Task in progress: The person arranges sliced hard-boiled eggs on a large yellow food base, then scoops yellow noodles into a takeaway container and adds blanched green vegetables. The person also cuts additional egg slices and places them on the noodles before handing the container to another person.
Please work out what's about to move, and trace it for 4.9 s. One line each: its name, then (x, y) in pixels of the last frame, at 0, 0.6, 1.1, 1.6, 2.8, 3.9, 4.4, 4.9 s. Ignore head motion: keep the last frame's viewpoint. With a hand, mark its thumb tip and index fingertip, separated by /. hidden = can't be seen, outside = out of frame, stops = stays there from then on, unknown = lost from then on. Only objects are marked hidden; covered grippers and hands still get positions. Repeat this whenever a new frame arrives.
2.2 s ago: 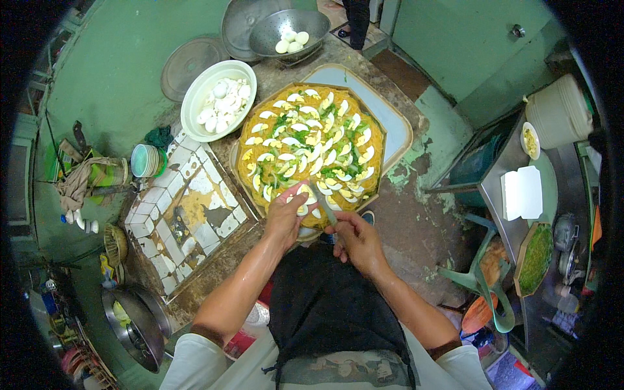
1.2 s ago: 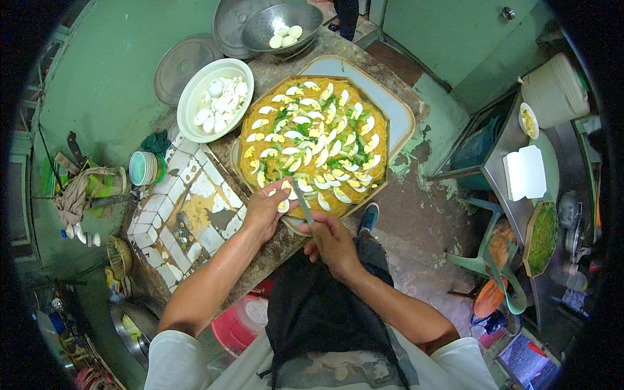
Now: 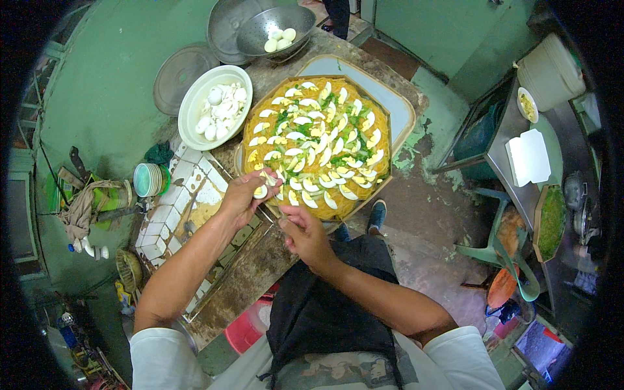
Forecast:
octagonal tray of egg-topped noodles: (317, 149) (317, 149) (317, 149) (317, 149) (317, 149) (317, 149) (313, 98) (343, 94)
small kitchen knife: (282, 209) (290, 196) (383, 163) (342, 214) (370, 49) outside stops
sliced hard-boiled egg: (263, 187) (263, 189) (266, 178) (308, 208) (275, 24) hidden hidden hidden
left hand: (264, 177)/(270, 172) (271, 174)/(277, 169) (284, 174)/(277, 171) (305, 208)/(304, 196) (280, 27)/(274, 26) (350, 170)/(367, 152) (355, 143)/(368, 123) (327, 122)/(336, 111)
right hand: (281, 222)/(281, 209) (298, 210)/(294, 201) (392, 184)/(387, 173) (353, 216)/(344, 206) (385, 56)/(382, 56) (397, 132)/(386, 130) (379, 110)/(374, 107) (414, 68)/(400, 58)

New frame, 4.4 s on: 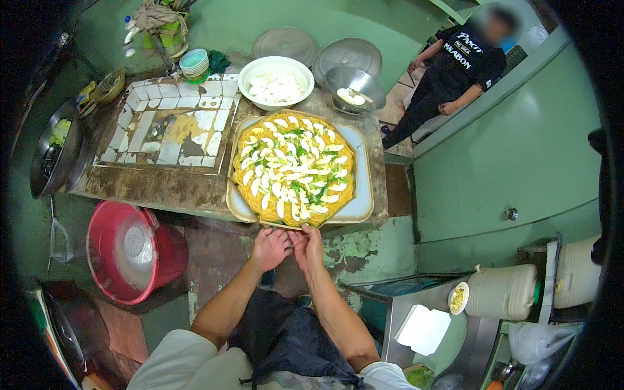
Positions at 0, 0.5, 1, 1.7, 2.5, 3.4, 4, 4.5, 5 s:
octagonal tray of egg-topped noodles: (293, 169) (309, 190) (318, 185) (330, 155) (305, 159) (285, 202) hidden hidden hidden
white takeaway box: (423, 330) (423, 330) (423, 330) (423, 330) (423, 330) (302, 342) (202, 370) outside outside
left hand: (269, 225)/(292, 224) (274, 194)/(290, 194) (281, 167)/(295, 168) unknown
right hand: (305, 226)/(306, 221) (354, 230)/(361, 214) (364, 225)/(380, 207) (364, 211)/(387, 198) (314, 212)/(340, 202) (297, 363)/(305, 364) (194, 385)/(196, 382) (95, 386)/(92, 385) outside

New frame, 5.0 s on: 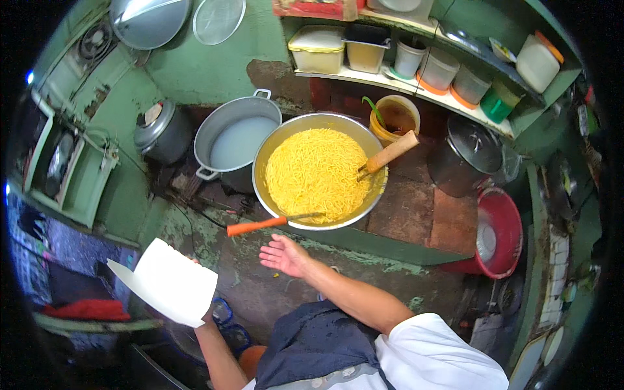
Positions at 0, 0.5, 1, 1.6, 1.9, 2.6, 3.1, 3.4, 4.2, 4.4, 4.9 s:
white takeaway box: (171, 283) (181, 214) (221, 160) (247, 144) (251, 148) (268, 161) (305, 186) (327, 205) (357, 224) (369, 226) (364, 209)
orange-handled ladle: (281, 221) (308, 242) (308, 261) (324, 273) (301, 254) (316, 273) (371, 286) (389, 295) (364, 304) (387, 321) (364, 325)
portion of yellow noodles: hidden hidden hidden hidden hidden (331, 208) (380, 192) (393, 184) (367, 229) (373, 228) (365, 209)
left hand: (171, 282)/(183, 260) (183, 199)/(203, 187) (204, 153)/(234, 151) (231, 137)/(265, 141) (234, 139)/(265, 140) (245, 150)/(278, 153) (284, 173)/(318, 175) (311, 190)/(345, 192) (345, 203)/(373, 207) (352, 201)/(378, 207) (345, 178)/(374, 185)
right hand: (274, 235)/(269, 242) (309, 234)/(299, 235) (297, 265)/(298, 273) (318, 277)/(309, 284) (308, 260)/(291, 261) (324, 285)/(307, 289) (383, 307)/(359, 314) (402, 324)/(374, 333) (342, 341)/(341, 343) (371, 350)/(352, 350) (366, 346)/(346, 349)

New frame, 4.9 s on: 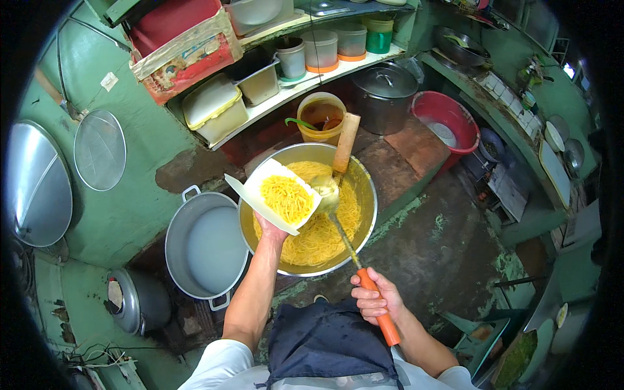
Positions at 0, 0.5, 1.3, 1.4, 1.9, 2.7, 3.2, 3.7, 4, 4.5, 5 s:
white takeaway box: (277, 196) (290, 202) (271, 224) (269, 226) (259, 238) (298, 195) (294, 203) (290, 207) (271, 221) (333, 225) (497, 217)
orange-handled ladle: (354, 257) (340, 254) (319, 256) (319, 257) (341, 249) (347, 239) (342, 244) (365, 248) (341, 258) (364, 264) (364, 264)
portion of yellow noodles: (287, 198) (302, 203) (279, 225) (276, 227) (264, 239) (304, 197) (301, 204) (291, 209) (278, 222) (345, 226) (499, 225)
left hand: (256, 193)/(277, 179) (272, 195)/(291, 180) unknown
right hand: (373, 269)/(361, 282) (359, 282)/(357, 291) (332, 254)/(325, 263) (333, 255)/(326, 264) (357, 252)/(348, 264) (375, 269)/(366, 285) (361, 284)/(358, 294) (379, 276)/(383, 283) (353, 269)/(364, 264) (391, 224)/(387, 219) (514, 191)/(500, 199)

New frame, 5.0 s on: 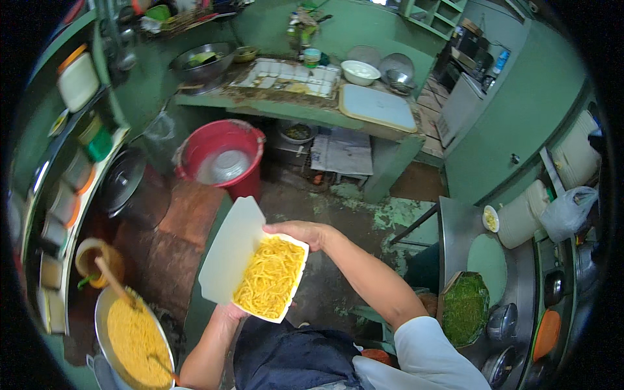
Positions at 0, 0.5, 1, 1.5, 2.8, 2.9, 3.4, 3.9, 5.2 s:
white takeaway box: (259, 270) (349, 154) (376, 109) (377, 122) hidden hidden hidden hidden hidden
small black-handled strainer: hidden (195, 65) (195, 65) (195, 65) (191, 45) (190, 46) (185, 49) (191, 57) (159, 81)
handful of chopped green vegetables: hidden hidden hidden hidden hidden hidden (210, 92) (201, 56) (166, 80)
portion of yellow noodles: (269, 277) (346, 174) (372, 122) (377, 134) hidden hidden hidden hidden hidden
left hand: (234, 259)/(269, 259) (315, 141)/(333, 160) (351, 97)/(358, 116) (326, 89)/(334, 101) (194, 69)/(196, 74) (194, 69)/(196, 74) (191, 69)/(193, 73) (186, 72)/(192, 77) (191, 99)/(196, 103)
right hand: (263, 225)/(256, 242) (374, 164)/(362, 170) (395, 114)/(388, 120) (394, 123)/(395, 126) (223, 77)/(223, 79) (220, 83)/(220, 85) (212, 93)/(206, 96) (199, 55)/(196, 57) (185, 98)/(177, 107)

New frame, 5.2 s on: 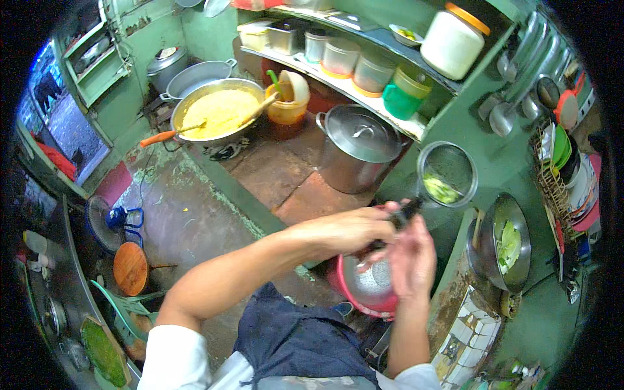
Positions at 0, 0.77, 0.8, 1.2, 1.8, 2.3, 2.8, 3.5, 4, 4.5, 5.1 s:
small black-handled strainer: (447, 175) (121, 86) (121, 83) (125, 64) (154, 64) (186, 78) (190, 68) (182, 74) (187, 74) (187, 82) (190, 81)
handful of chopped green vegetables: (441, 189) (145, 100) (144, 97) (143, 78) (168, 77) (195, 91) (197, 80) (192, 84) (196, 85) (197, 89) (199, 94)
left hand: (395, 239)/(393, 246) (134, 143)/(142, 146) (132, 136)/(140, 139) (130, 107)/(141, 107) (128, 110)/(131, 118) (114, 129)/(118, 136) (126, 140)/(129, 148) (159, 103)/(159, 112) (165, 110)/(163, 118) (178, 101)/(177, 108) (176, 102)/(177, 111)
right hand: (418, 227)/(408, 213) (139, 137)/(138, 138) (138, 130)/(137, 131) (132, 102)/(132, 108) (161, 95)/(159, 96) (187, 101)/(184, 102) (187, 94)/(183, 96) (176, 97)/(173, 97) (182, 99)/(177, 100) (183, 102)/(179, 102) (186, 106)/(182, 108)

